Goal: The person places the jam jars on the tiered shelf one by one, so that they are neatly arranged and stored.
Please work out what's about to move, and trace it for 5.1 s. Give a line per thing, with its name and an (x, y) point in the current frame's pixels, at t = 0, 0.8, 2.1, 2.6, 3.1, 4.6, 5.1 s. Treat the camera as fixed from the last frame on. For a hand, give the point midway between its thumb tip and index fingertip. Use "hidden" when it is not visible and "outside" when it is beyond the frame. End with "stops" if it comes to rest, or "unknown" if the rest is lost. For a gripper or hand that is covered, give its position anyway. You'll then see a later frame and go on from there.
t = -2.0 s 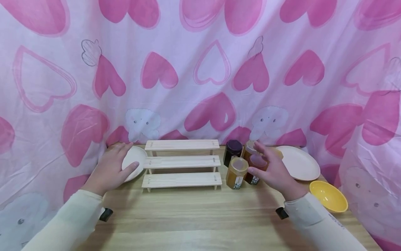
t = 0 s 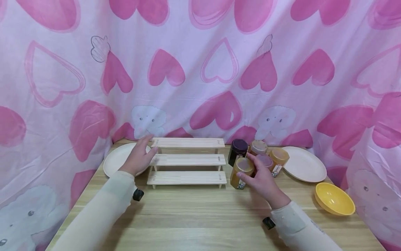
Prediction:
yellow jam jar: (241, 174) (241, 174) (240, 174) (240, 174) (239, 174) (236, 164) (227, 157)
right hand: (244, 164) (244, 165) (243, 166) (244, 166) (243, 167) (238, 154) (228, 148)

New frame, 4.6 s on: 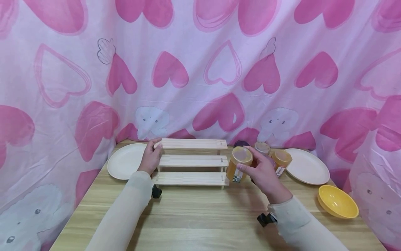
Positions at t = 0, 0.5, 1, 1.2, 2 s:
yellow jam jar: (239, 165) (230, 159) (218, 150) (215, 147) (195, 136)
right hand: (240, 156) (231, 149) (219, 139) (215, 136) (194, 125)

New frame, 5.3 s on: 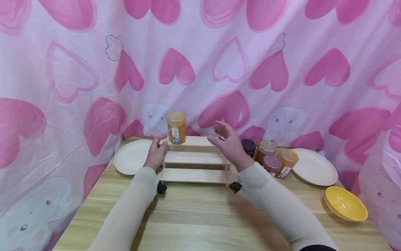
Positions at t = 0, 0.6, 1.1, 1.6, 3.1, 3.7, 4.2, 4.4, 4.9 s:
dark red jam jar: (269, 169) (269, 169) (269, 169) (269, 169) (268, 170) (265, 169) (258, 164) (255, 161) (245, 153)
right hand: (211, 129) (256, 137) (279, 145) (280, 152) (271, 162) (268, 160) (261, 154) (257, 150) (246, 142)

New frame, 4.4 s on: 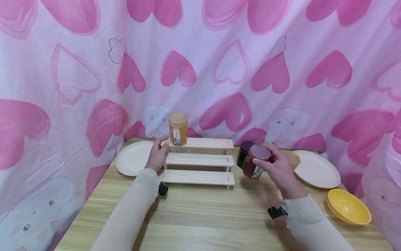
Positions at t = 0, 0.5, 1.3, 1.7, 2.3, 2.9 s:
dark red jam jar: (256, 162) (246, 155) (226, 141) (222, 136) (217, 132) (216, 132)
right hand: (258, 152) (247, 144) (228, 130) (222, 125) (217, 121) (217, 120)

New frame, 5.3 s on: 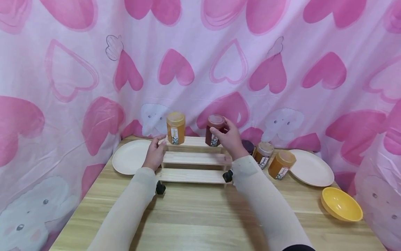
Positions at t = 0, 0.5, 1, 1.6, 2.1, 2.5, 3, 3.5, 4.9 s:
right hand: (216, 122) (232, 127) (252, 132) (279, 136) (296, 138) (299, 144) (292, 150) (289, 155) (282, 153)

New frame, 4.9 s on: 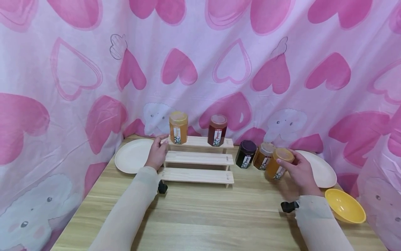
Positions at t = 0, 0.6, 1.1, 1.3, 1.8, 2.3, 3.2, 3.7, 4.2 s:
orange jam jar: (279, 164) (269, 162) (253, 161) (247, 160) (230, 156) (214, 154) (197, 151) stops
right hand: (285, 154) (274, 152) (256, 150) (249, 149) (231, 145) (214, 142) (195, 140) stops

